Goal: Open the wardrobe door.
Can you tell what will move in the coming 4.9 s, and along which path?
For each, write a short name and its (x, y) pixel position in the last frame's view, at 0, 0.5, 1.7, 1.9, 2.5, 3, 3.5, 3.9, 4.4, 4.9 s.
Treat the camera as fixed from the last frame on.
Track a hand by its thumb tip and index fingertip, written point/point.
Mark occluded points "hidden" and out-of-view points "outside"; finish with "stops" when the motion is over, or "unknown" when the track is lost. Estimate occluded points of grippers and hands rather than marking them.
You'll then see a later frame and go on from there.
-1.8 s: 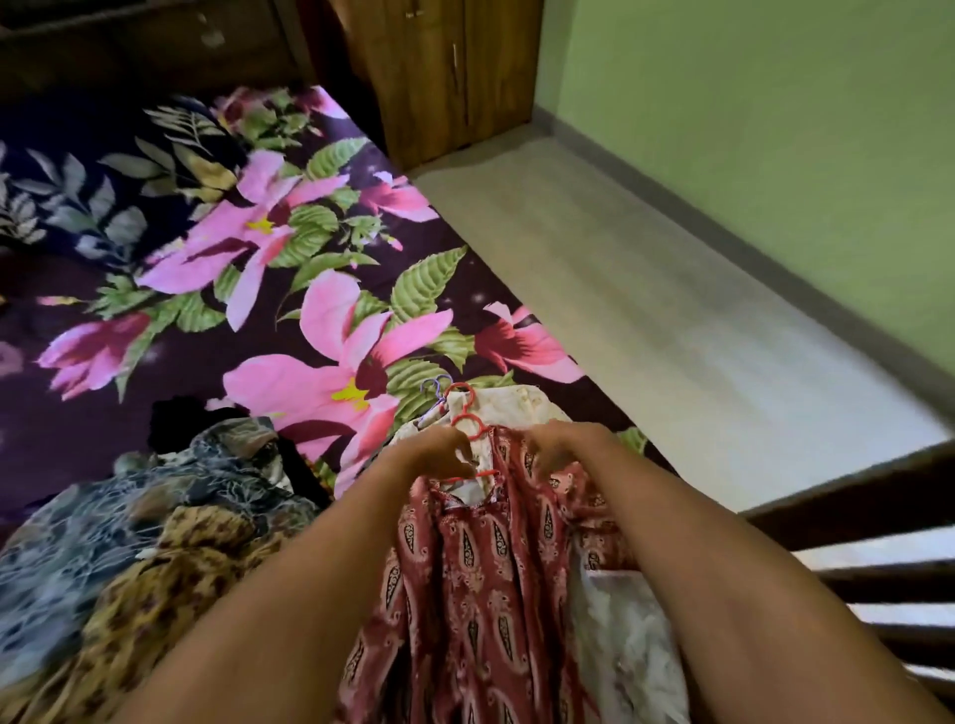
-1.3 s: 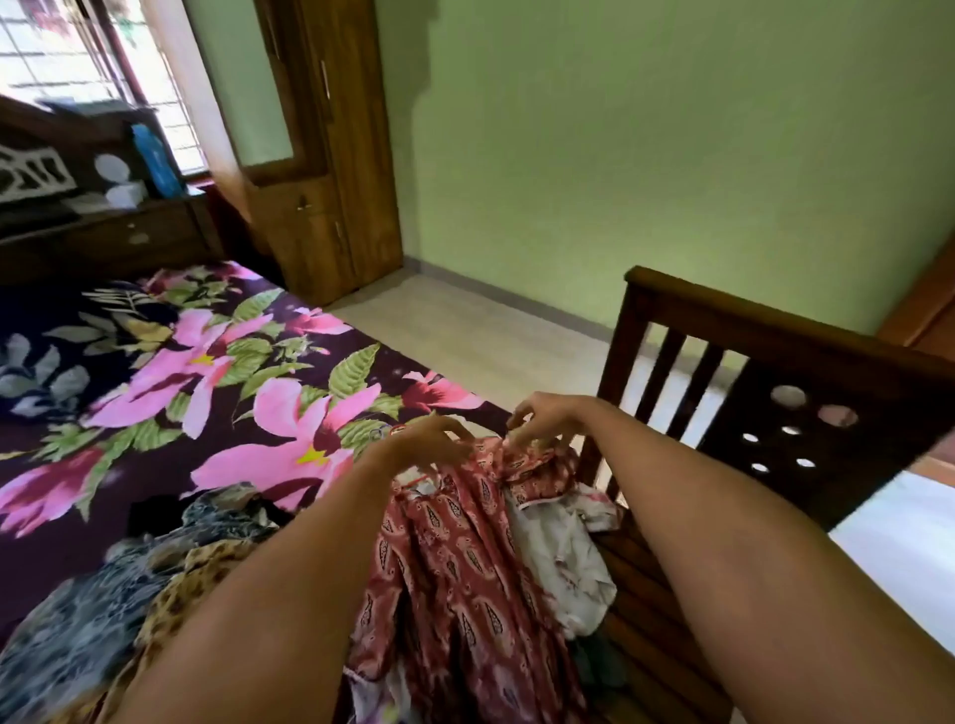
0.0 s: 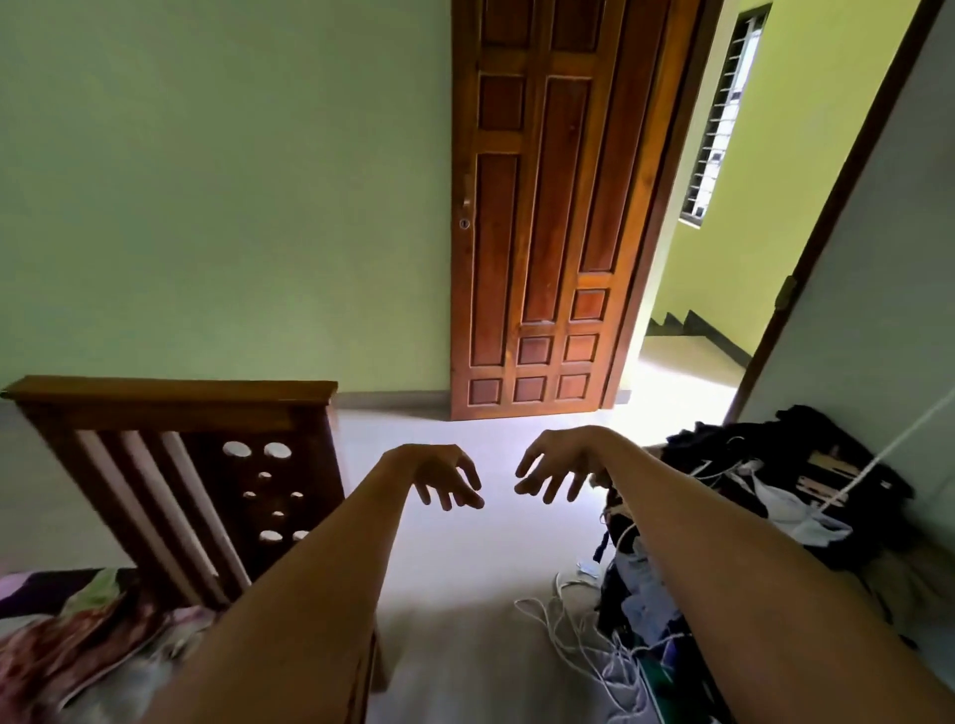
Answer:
left hand: (486, 500)/(476, 487) (473, 363)/(467, 363) (179, 283)/(170, 286) (125, 272)/(115, 273) outside outside outside outside outside outside
right hand: (516, 488)/(520, 476) (488, 360)/(492, 358) (196, 277)/(190, 280) (143, 269)/(136, 272) outside outside outside outside outside outside

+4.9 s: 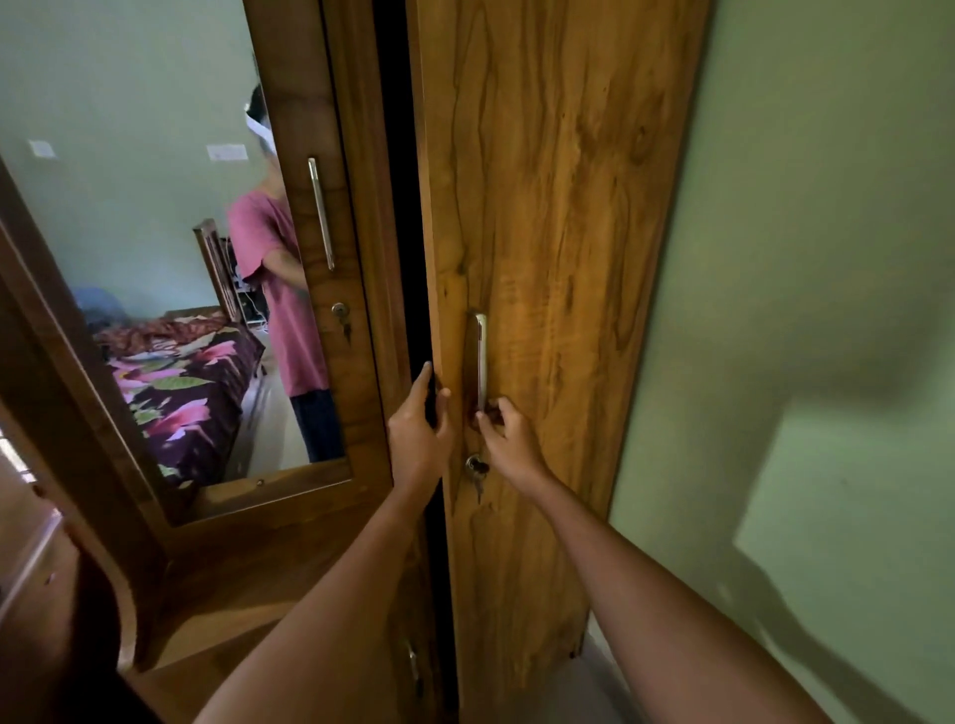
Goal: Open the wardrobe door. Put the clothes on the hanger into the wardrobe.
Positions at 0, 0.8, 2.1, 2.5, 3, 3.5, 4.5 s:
wooden wardrobe door: (540, 328) (698, 369) (689, 333) stops
left hand: (445, 395)/(423, 362) (766, 474)/(729, 434) outside unknown
right hand: (479, 412)/(480, 407) (759, 520)/(756, 492) outside unknown

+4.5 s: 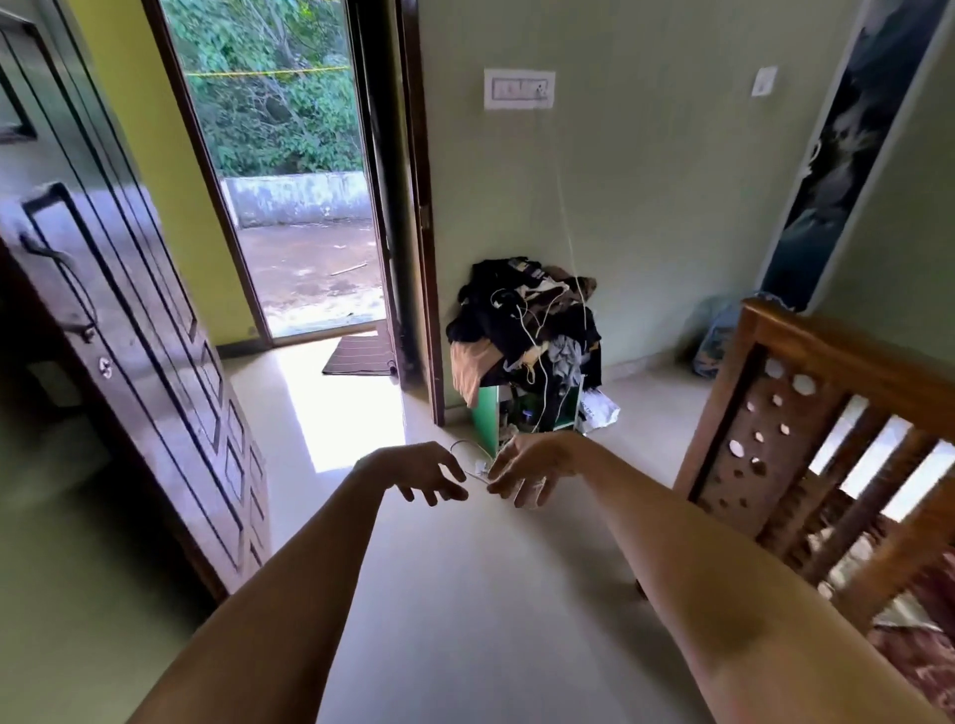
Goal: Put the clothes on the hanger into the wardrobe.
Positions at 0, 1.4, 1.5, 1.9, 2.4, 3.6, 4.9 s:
red paisley top on a red hanger: (918, 649) (918, 649) (918, 649) (918, 649) (918, 649) (918, 649) outside
left hand: (461, 480)/(463, 474) (706, 278)/(709, 281) (725, 275)/(729, 278) (807, 270)/(813, 275) (954, 293)/outside outside outside
right hand: (489, 486)/(492, 476) (709, 281)/(716, 288) (730, 279)/(736, 286) (814, 276)/(818, 284) outside outside outside

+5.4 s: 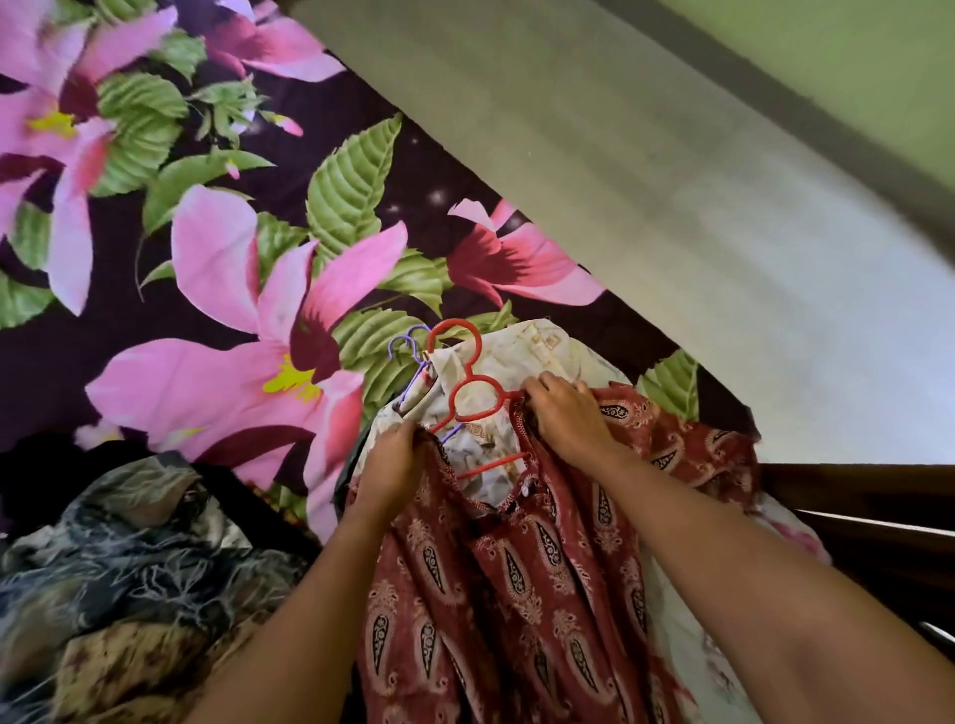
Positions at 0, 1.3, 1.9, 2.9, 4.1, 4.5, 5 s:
red paisley top on a red hanger: (515, 575) outside hidden hidden outside outside outside

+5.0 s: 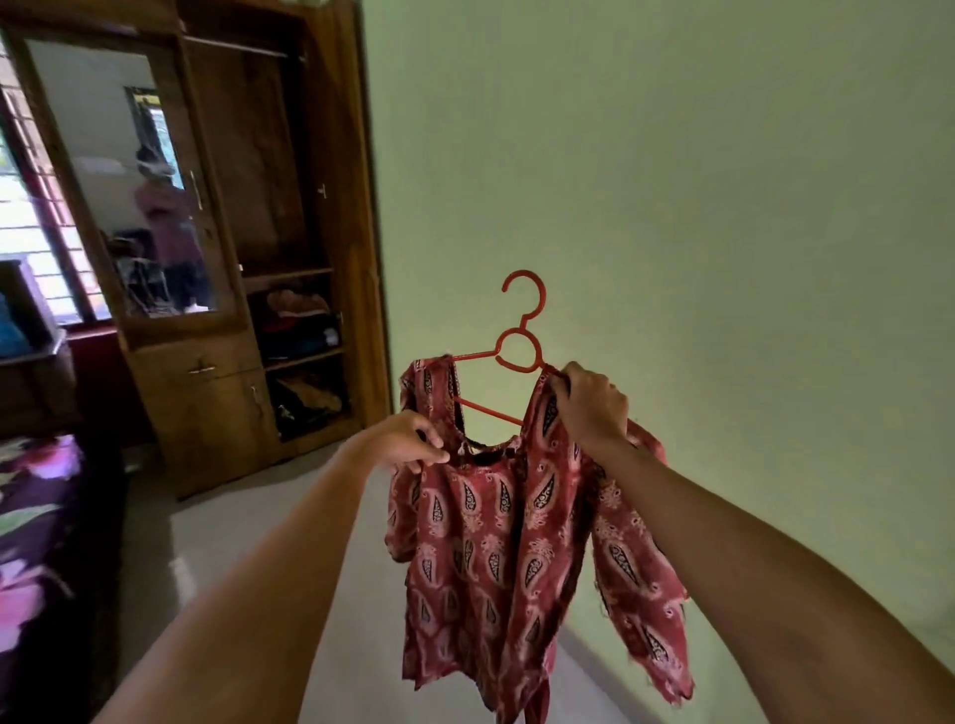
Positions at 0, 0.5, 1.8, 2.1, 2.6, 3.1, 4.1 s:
red paisley top on a red hanger: (500, 537) (402, 394) (322, 244) (306, 204) (303, 171) (297, 142) (298, 156)
left hand: (444, 451)/(440, 443) (367, 352)/(363, 350) (298, 208)/(297, 207) (287, 176)/(287, 175) (280, 143)/(277, 141) (277, 121)/(273, 113) (283, 133)/(280, 129)
right hand: (549, 366)/(558, 375) (428, 291)/(435, 299) (326, 162)/(332, 167) (312, 128)/(321, 130) (302, 98)/(305, 95) (290, 74)/(290, 69) (284, 110)/(284, 99)

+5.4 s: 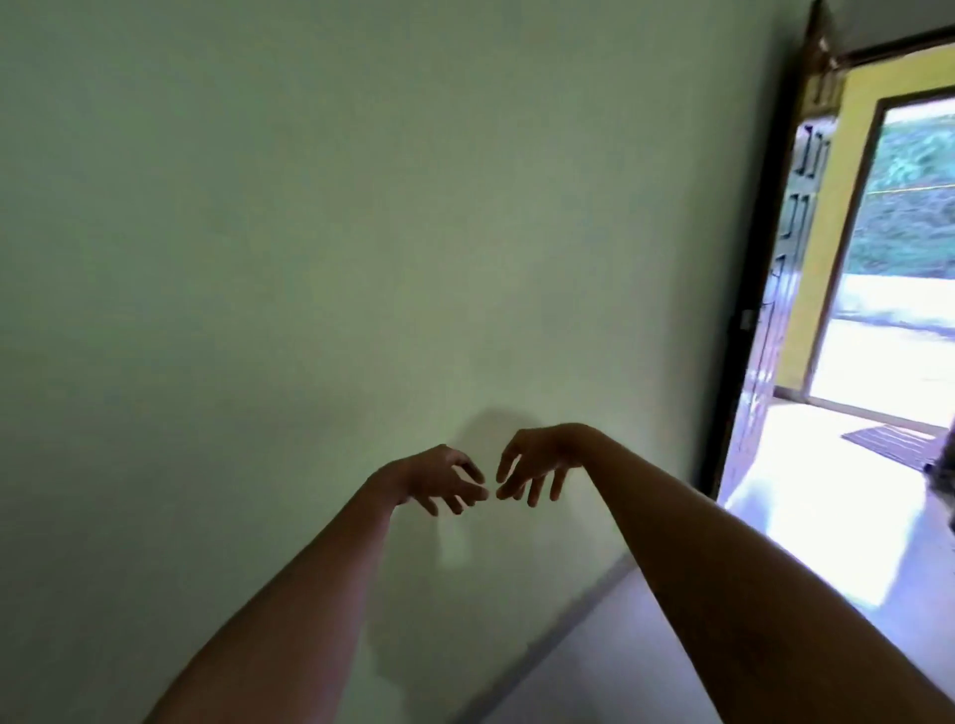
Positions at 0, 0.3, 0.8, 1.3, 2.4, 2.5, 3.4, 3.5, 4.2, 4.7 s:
left hand: (496, 494)/(487, 484) (664, 473)/(654, 466) (800, 428)/(793, 425) (872, 423)/(871, 426) outside outside outside outside outside unknown
right hand: (509, 495)/(513, 480) (686, 485)/(685, 478) (822, 444)/(828, 446) (895, 440)/(905, 446) outside outside outside outside outside unknown

